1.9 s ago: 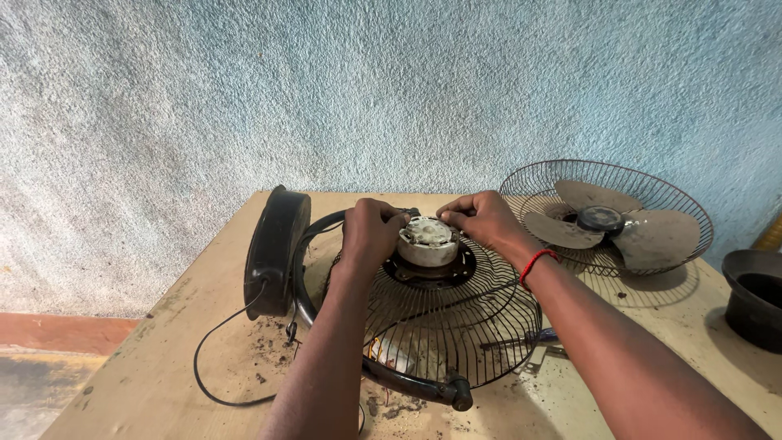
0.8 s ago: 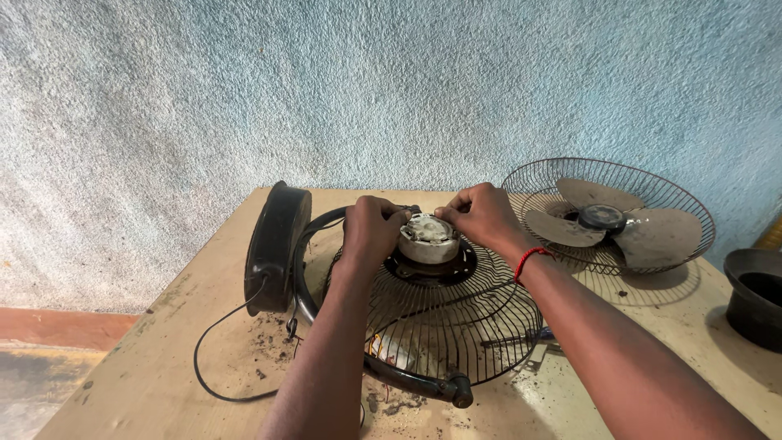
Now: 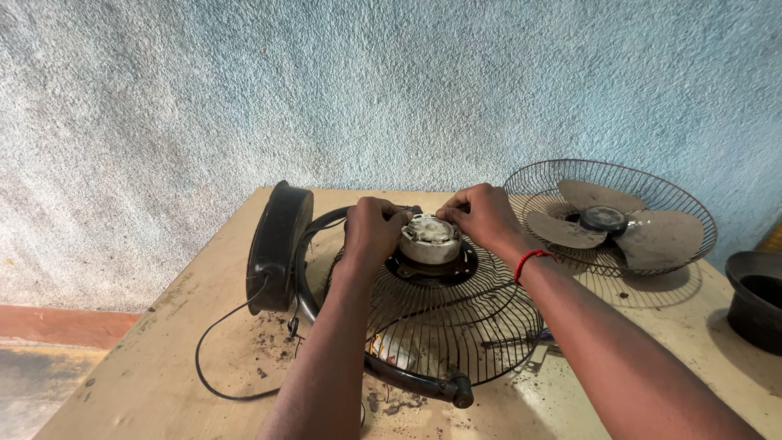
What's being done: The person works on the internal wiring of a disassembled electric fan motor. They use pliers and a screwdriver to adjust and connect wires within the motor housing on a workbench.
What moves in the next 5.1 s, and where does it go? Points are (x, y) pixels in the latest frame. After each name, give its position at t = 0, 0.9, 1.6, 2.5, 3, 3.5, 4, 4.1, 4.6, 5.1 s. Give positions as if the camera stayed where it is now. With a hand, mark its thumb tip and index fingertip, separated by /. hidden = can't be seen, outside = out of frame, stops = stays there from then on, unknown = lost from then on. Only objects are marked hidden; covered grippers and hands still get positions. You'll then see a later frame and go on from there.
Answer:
left hand: (409, 216)/(402, 216) (406, 219)/(401, 215) (406, 217)/(401, 216) (407, 217)/(401, 217) (407, 217)/(402, 217) (406, 217)/(401, 217) (398, 225)/(398, 220) (399, 228)/(399, 220) (412, 247)/(407, 239) (420, 238)/(410, 244)
right hand: (441, 214)/(443, 212) (447, 218)/(440, 214) (443, 217)/(446, 216) (445, 218)/(442, 215) (447, 216)/(446, 216) (450, 215)/(445, 215) (454, 220)/(451, 218) (457, 221)/(454, 221) (458, 225)/(461, 227) (468, 214)/(470, 222)

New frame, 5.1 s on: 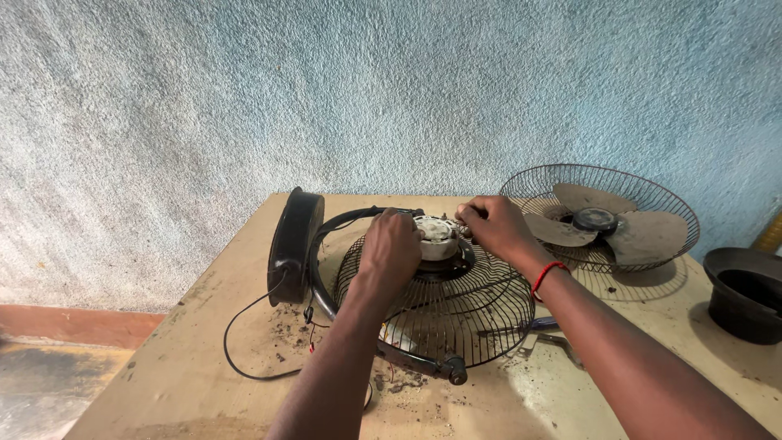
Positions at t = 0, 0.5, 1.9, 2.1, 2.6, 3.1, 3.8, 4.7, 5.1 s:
left hand: (418, 232)/(408, 238) (417, 233)/(417, 228) (418, 231)/(411, 235) (418, 232)/(412, 234) (410, 236)/(410, 228) (412, 264)/(414, 229) (405, 285)/(407, 255) (423, 253)/(431, 250) (400, 237)/(408, 232)
right hand: (461, 210)/(464, 218) (472, 211)/(470, 223) (468, 217)/(470, 227) (469, 218)/(471, 226) (495, 223)/(495, 228) (535, 294)/(544, 290) (561, 292)/(565, 291) (471, 267)/(482, 252) (455, 272)/(454, 263)

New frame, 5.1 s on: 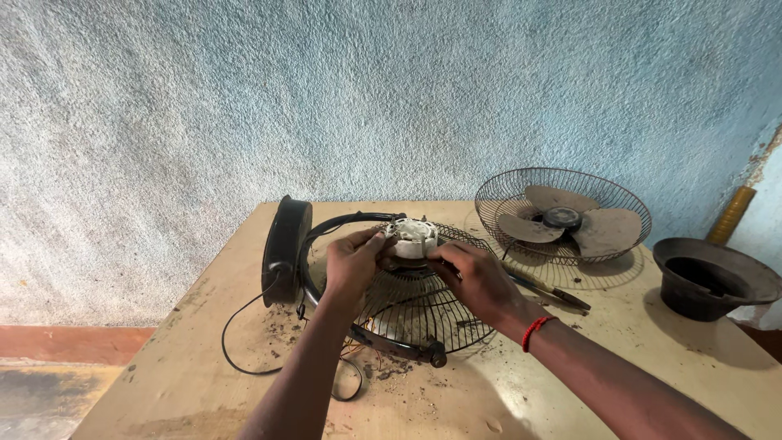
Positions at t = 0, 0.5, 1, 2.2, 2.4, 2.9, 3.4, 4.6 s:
left hand: (380, 236)/(388, 232) (384, 248)/(381, 235) (389, 275)/(397, 263) (399, 263)/(388, 234) (389, 267)/(388, 237) (383, 269)/(388, 234) stops
right hand: (430, 265)/(430, 257) (431, 270)/(434, 263) (453, 278)/(445, 269) (429, 232)/(440, 241) (430, 231)/(433, 235) (428, 231)/(428, 225) stops

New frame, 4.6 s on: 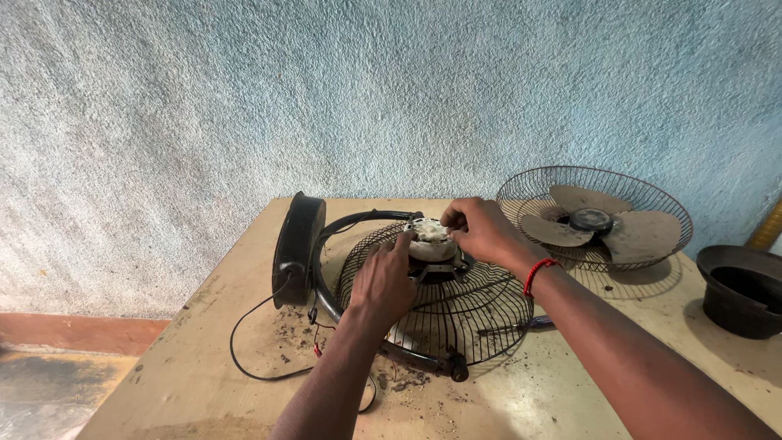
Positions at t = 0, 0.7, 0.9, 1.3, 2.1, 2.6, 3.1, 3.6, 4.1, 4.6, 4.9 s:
left hand: (400, 278)/(408, 237) (403, 275)/(408, 236) (403, 275)/(407, 237) (398, 276)/(407, 237) (391, 280)/(404, 238) (391, 282)/(404, 241) (391, 281)/(404, 240) (415, 255)/(411, 223) (431, 253)/(430, 238) (429, 257)/(434, 240) (429, 254)/(430, 230)
right hand: (449, 231)/(446, 223) (453, 230)/(454, 225) (449, 234)/(448, 225) (451, 235)/(454, 226) (446, 234)/(456, 235) (454, 234)/(447, 228) (450, 235)/(454, 236) (457, 234)/(451, 232) stops

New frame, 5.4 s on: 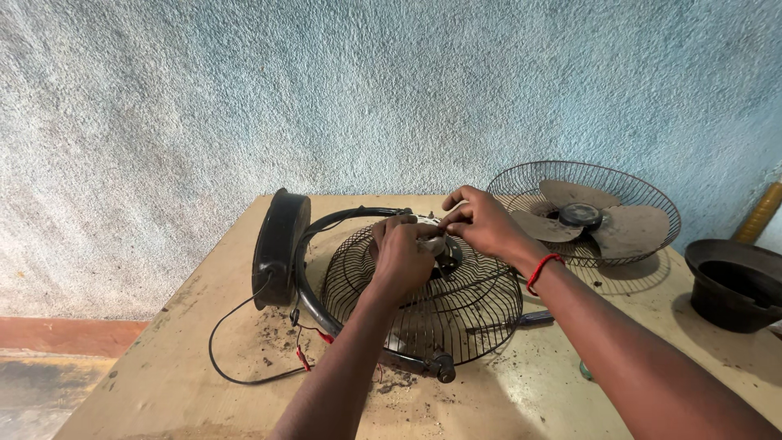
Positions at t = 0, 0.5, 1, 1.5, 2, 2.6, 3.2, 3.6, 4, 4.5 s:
left hand: (438, 246)/(436, 233) (438, 249)/(435, 234) (437, 245)/(430, 230) (438, 246)/(434, 235) (435, 244)/(428, 230) (433, 247)/(434, 236) (436, 245)/(426, 234) (432, 246)/(424, 233) (433, 245)/(426, 228) (433, 243)/(420, 222)
right hand: (448, 227)/(444, 210) (439, 234)/(442, 221) (442, 231)/(442, 223) (447, 236)/(446, 230) (441, 233)/(437, 229) (443, 237)/(444, 236) (440, 233)/(434, 231) (434, 233)/(437, 231) (441, 228)/(434, 215) (437, 228)/(438, 214)

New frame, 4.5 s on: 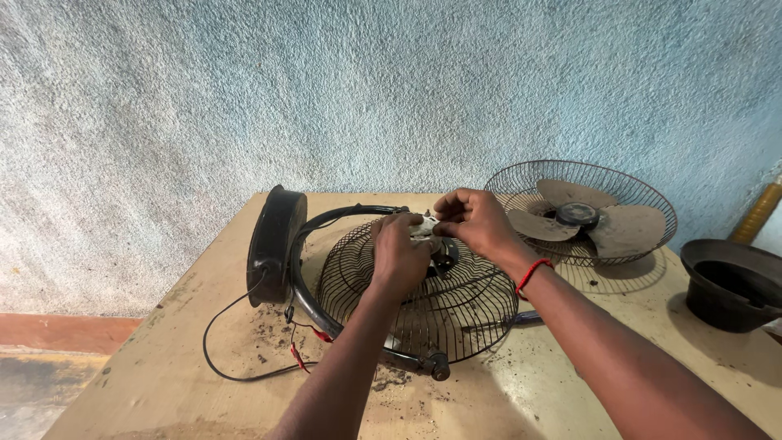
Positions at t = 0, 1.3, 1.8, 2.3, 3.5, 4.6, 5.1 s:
left hand: (432, 242)/(419, 221) (433, 245)/(432, 232) (428, 246)/(429, 231) (434, 242)/(432, 232) (429, 248)/(426, 230) (428, 249)/(432, 232) (431, 247)/(423, 228)
right hand: (436, 227)/(437, 213) (445, 233)/(446, 231) (441, 234)/(434, 230) (441, 236)/(439, 233) (442, 231)/(434, 228) (438, 233)/(432, 224) (450, 231)/(450, 228)

